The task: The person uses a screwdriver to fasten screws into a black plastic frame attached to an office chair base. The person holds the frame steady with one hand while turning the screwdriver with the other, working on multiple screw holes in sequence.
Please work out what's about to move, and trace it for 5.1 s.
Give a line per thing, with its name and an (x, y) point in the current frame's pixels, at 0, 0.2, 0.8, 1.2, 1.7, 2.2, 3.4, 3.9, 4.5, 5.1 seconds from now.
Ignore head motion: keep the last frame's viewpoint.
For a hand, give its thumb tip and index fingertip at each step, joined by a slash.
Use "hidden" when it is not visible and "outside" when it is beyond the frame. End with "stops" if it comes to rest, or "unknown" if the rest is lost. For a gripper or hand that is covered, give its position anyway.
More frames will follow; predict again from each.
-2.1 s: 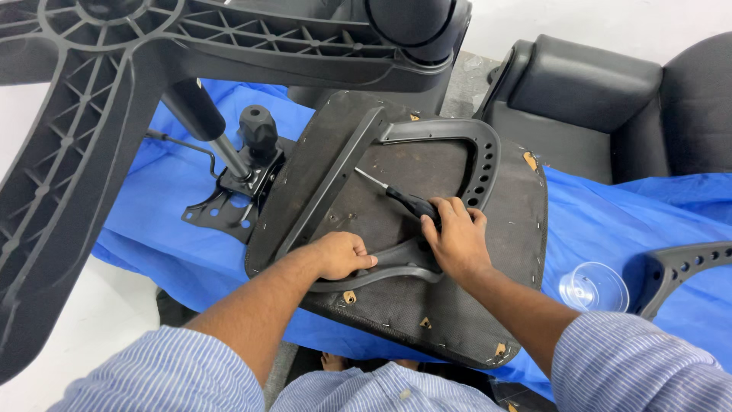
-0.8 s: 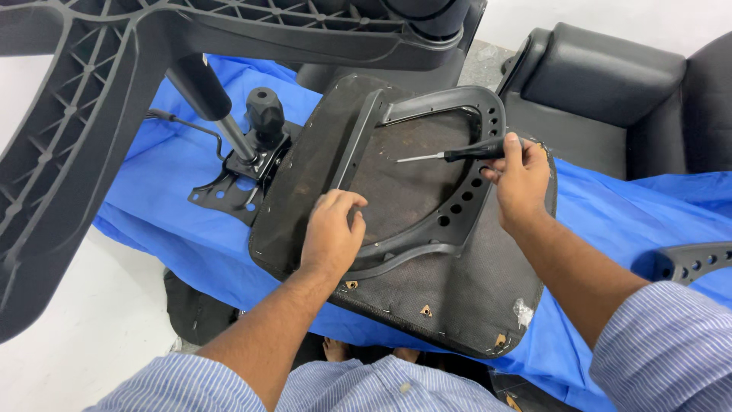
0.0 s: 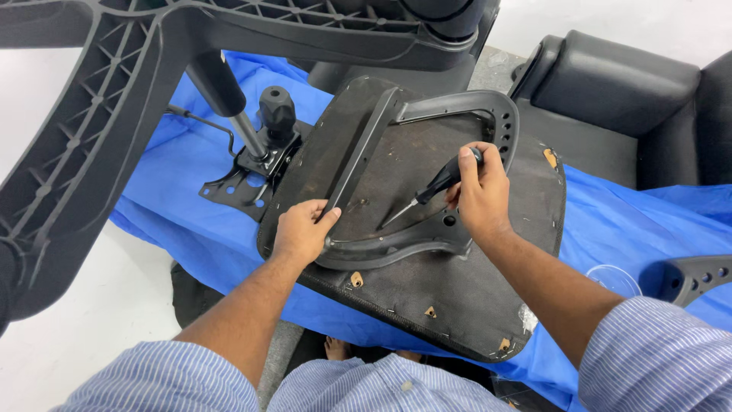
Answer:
black-handled screwdriver: (435, 187) (431, 187) (426, 191) (414, 192) (392, 201) (388, 199) (393, 197) (388, 199) stops
left hand: (335, 211)/(332, 209) (325, 204)/(321, 199) (392, 270)/(373, 233) (391, 278)/(377, 236) (387, 279)/(374, 234) (388, 279)/(374, 238) (377, 242)/(381, 236) (386, 244)/(378, 242) stops
right hand: (466, 150)/(460, 155) (461, 149)/(456, 154) (443, 156)/(445, 155) (421, 163)/(424, 151) (379, 190)/(390, 164) (377, 188)/(386, 162) (386, 187)/(389, 162) (382, 192)/(377, 172) (388, 182)/(378, 190) (384, 178)/(380, 187)

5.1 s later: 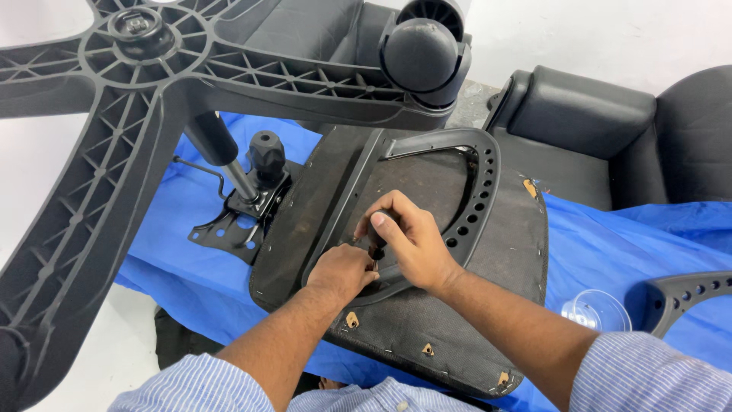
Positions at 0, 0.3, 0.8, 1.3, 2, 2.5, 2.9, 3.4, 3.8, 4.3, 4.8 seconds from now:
right hand: (375, 216)/(371, 223) (383, 211)/(371, 221) (366, 231)/(367, 229) (361, 231)/(374, 223) (368, 228)/(375, 218) (371, 230)/(379, 213) (367, 234)/(370, 220) (363, 235)/(371, 205) (369, 229)/(374, 202) stops

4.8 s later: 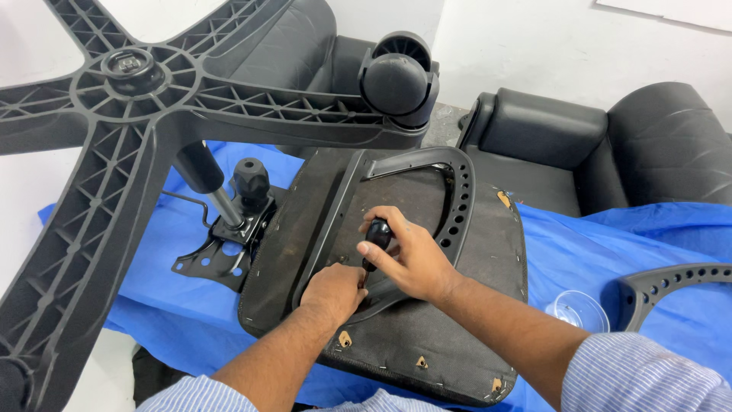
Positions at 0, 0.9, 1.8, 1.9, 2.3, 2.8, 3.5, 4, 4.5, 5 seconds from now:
right hand: (361, 248)/(367, 218) (363, 246)/(372, 214) (361, 250)/(359, 212) (363, 249)/(358, 210) (366, 251)/(363, 226) (370, 250)/(358, 228) (375, 218)/(363, 238) (374, 224)/(364, 237) (368, 219)/(364, 233) (361, 225)/(358, 244)

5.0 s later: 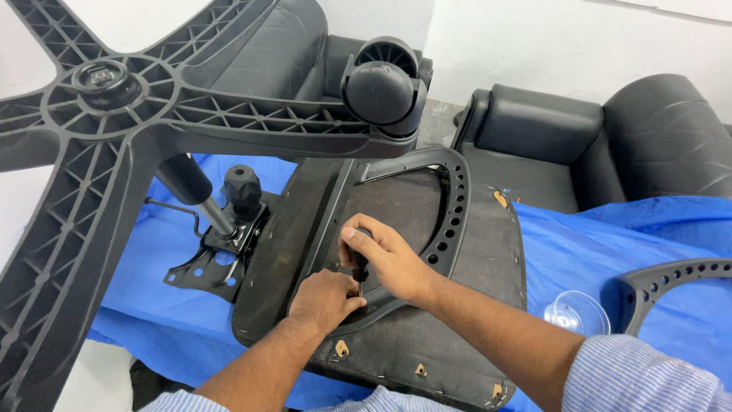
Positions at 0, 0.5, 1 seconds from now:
left hand: (365, 302)/(355, 300) (364, 303)/(355, 300) (374, 332)/(348, 292)
right hand: (347, 232)/(345, 251) (361, 221)/(357, 234) (365, 209)/(356, 229)

